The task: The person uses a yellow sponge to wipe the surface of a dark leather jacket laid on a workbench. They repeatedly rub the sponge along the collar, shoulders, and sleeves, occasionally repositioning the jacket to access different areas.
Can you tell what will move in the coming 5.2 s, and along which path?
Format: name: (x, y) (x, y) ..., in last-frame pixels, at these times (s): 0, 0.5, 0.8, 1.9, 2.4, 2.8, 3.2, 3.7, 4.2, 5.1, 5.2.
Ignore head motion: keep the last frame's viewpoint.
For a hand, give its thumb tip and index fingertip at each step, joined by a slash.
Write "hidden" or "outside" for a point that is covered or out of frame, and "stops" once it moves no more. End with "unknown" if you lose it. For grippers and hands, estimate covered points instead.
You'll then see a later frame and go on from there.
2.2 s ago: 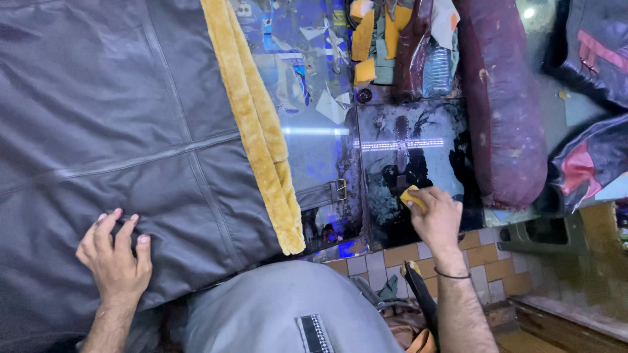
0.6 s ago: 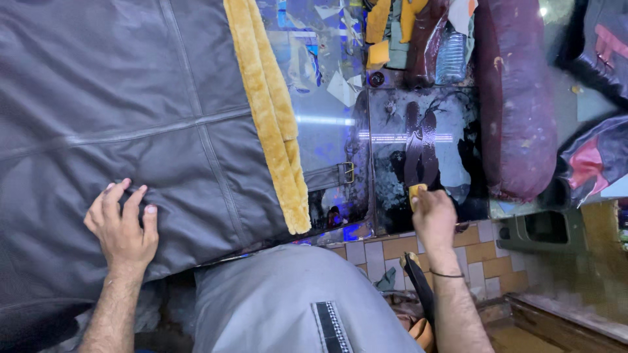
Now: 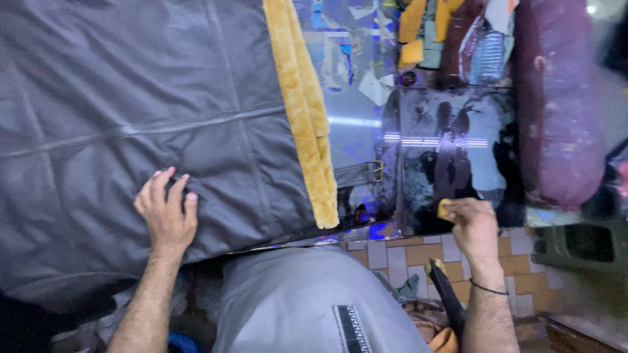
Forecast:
yellow sponge: (446, 209) (451, 212) (398, 273) (428, 149) (393, 190) (401, 189) (380, 174) (477, 236) (451, 233) (404, 245) (347, 243)
dark leather jacket with yellow fur trim: (162, 127) (162, 127) (196, 147) (227, 227) (241, 258) (260, 245) (243, 236) stops
left hand: (194, 194)/(187, 176) (200, 197)/(195, 178) (37, 147)/(8, 126) (74, 304)/(61, 306) (219, 343)/(207, 336) (115, 204)/(64, 191) (117, 239)/(105, 229) (241, 155)/(238, 121) (237, 152)/(233, 116) (215, 141)/(202, 106) (205, 142)/(195, 109)
right hand: (455, 217)/(446, 210) (447, 220)/(467, 210) (402, 283)/(390, 257) (428, 153)/(437, 140) (391, 193)/(412, 180) (392, 192)/(410, 176) (373, 182)/(385, 164) (469, 233)/(488, 230) (452, 234)/(452, 226) (407, 257)/(422, 245) (355, 258)/(364, 236)

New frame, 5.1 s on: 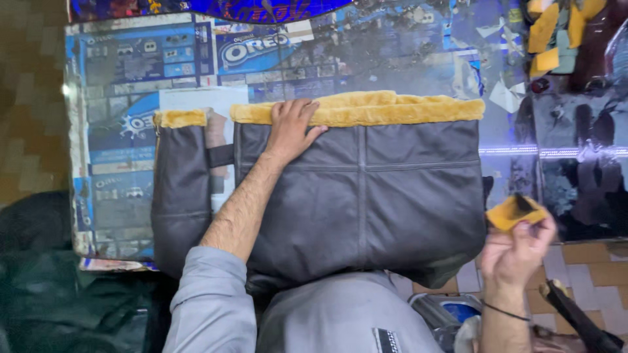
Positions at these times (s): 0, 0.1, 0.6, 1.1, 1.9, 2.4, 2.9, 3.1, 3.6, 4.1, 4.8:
yellow sponge: (515, 213) (451, 211) (402, 193) (377, 197) (371, 194) (357, 193) (272, 149) (264, 144) (262, 128) (243, 135) (251, 126)
dark leather jacket with yellow fur trim: (353, 204) (353, 204) (321, 193) (309, 206) (301, 203) (289, 207) (271, 207) (263, 202) (255, 201) (295, 209) (294, 208)
left hand: (325, 128)/(316, 102) (317, 131)/(309, 107) (292, 122)/(294, 102) (313, 119)/(310, 119) (303, 140)/(300, 121) (295, 122)/(294, 125) (293, 114)/(288, 126) (292, 114)/(287, 125) (289, 109)/(289, 120) stops
right hand: (521, 223)/(537, 211) (462, 222)/(467, 204) (416, 203)/(406, 185) (388, 205)/(383, 187) (384, 201)/(378, 189) (365, 200)/(364, 192) (264, 157)/(277, 145) (259, 151)/(266, 139) (258, 136)/(256, 125) (250, 145)/(248, 128) (255, 138)/(256, 123)

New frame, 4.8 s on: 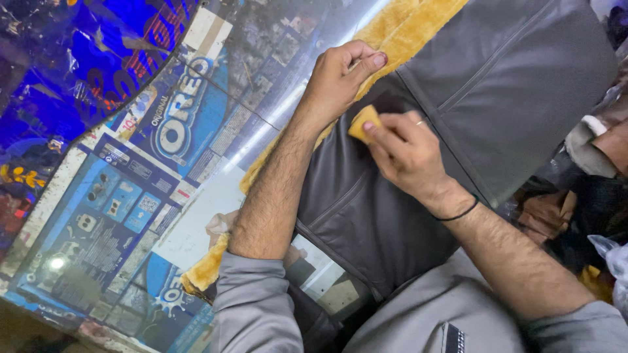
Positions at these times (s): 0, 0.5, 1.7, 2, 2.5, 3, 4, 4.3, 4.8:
yellow sponge: (365, 124) (440, 137) (397, 106) (458, 111) (432, 140) (420, 123) (408, 109) (414, 109) (416, 160)
dark leather jacket with yellow fur trim: (456, 152) (415, 163) (462, 150) (433, 159) (425, 178) (486, 169) (483, 166) (483, 166) (403, 189)
left hand: (382, 59)/(376, 66) (387, 69)/(382, 54) (372, 81)/(377, 66) (381, 83)/(382, 78) (394, 86)/(371, 74) (388, 73)/(393, 77) (384, 76)/(391, 76) (383, 77)/(391, 78) (363, 93)/(348, 112)
right hand: (380, 131)/(377, 117) (432, 141)/(452, 115) (389, 118)/(392, 105) (448, 115)/(471, 101) (427, 149)/(447, 128) (410, 128)/(425, 121) (399, 110)/(405, 107) (402, 115)/(404, 110) (408, 165)/(428, 148)

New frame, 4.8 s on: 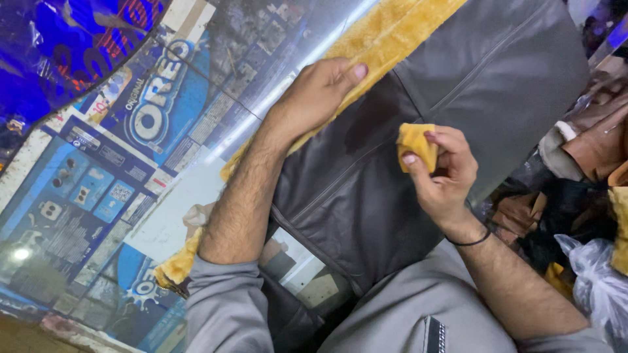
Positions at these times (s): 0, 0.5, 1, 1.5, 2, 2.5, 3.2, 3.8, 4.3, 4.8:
yellow sponge: (417, 146) (377, 108) (386, 100) (360, 119) (373, 107) (420, 158) (369, 139) (373, 122) (340, 151) (585, 31)
dark leather jacket with yellow fur trim: (402, 176) (458, 149) (463, 148) (456, 153) (451, 151) (419, 183) (467, 158) (473, 154) (454, 149) (410, 140)
left hand: (363, 73)/(347, 94) (358, 51)/(367, 71) (356, 53)/(368, 69) (356, 52)/(368, 70) (352, 55)/(363, 75) (341, 61)/(342, 78) (349, 73)/(358, 90) (351, 65)/(366, 79) (333, 76)/(345, 88) (313, 96)/(310, 97)
right hand: (408, 152)/(431, 134) (369, 109)/(376, 102) (374, 105)/(381, 99) (359, 121)/(362, 112) (366, 109)/(373, 97) (427, 164)/(438, 140) (368, 135)/(377, 125) (362, 120)/(373, 115) (341, 150)/(343, 138) (578, 35)/(610, 11)

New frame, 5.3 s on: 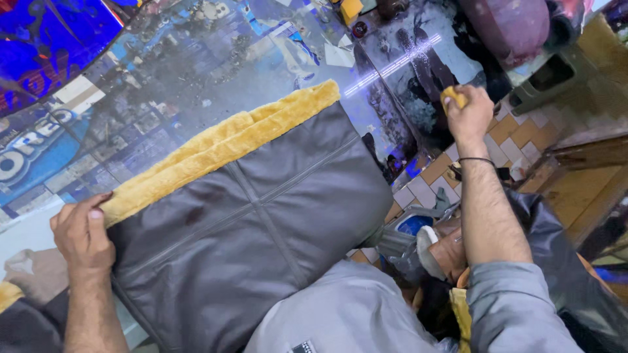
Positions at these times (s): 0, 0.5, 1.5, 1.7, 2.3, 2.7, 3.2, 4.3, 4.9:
yellow sponge: (453, 98) (459, 106) (326, 164) (313, 169) (194, 202) (183, 208) (187, 203) (181, 200) (123, 235)
dark leather jacket with yellow fur trim: (263, 235) (271, 236) (279, 219) (266, 229) (192, 249) (103, 263) outside stops
left hand: (98, 211)/(107, 202) (106, 199)/(110, 185) (133, 263)/(107, 253) (121, 253)/(94, 235) (79, 193)/(79, 197) (71, 190)/(69, 194) (138, 270)/(104, 231) (145, 271)/(80, 235) (146, 279)/(62, 239)
right hand: (444, 102)/(452, 92) (456, 109)/(462, 98) (335, 158)/(317, 151) (325, 169)/(309, 157) (202, 207)/(181, 200) (197, 221)/(179, 207) (200, 215)/(176, 207) (190, 203)/(168, 197) (139, 248)/(107, 243)

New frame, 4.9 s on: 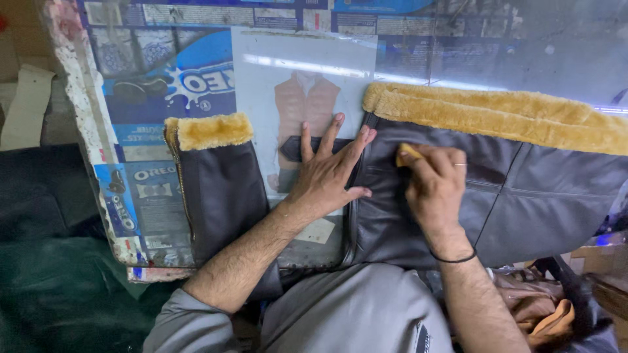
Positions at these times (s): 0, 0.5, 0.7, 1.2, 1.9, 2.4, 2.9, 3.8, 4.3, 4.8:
yellow sponge: (408, 155) (387, 154) (406, 162) (391, 155) (443, 156) (416, 137) (454, 141) (470, 134) (480, 141) (523, 148)
dark leather jacket with yellow fur trim: (476, 216) (476, 216) (476, 216) (476, 216) (501, 237) (587, 249) (587, 249) (620, 242) (615, 217) outside
left hand: (369, 195)/(365, 126) (371, 197)/(368, 127) (372, 197)/(368, 127) (373, 194)/(370, 123) (391, 190)/(383, 148) (413, 183)/(394, 165) (421, 175)/(401, 158) (432, 73)/(426, 50) (423, 57)/(426, 44) (424, 56)/(422, 47)
right hand: (406, 173)/(393, 154) (397, 187)/(379, 171) (406, 196)/(388, 180) (404, 191)/(388, 175) (459, 174)/(438, 159) (429, 158)/(413, 149) (465, 149)/(444, 144) (490, 153)/(471, 146) (497, 157)/(480, 148) (537, 162)/(513, 153)

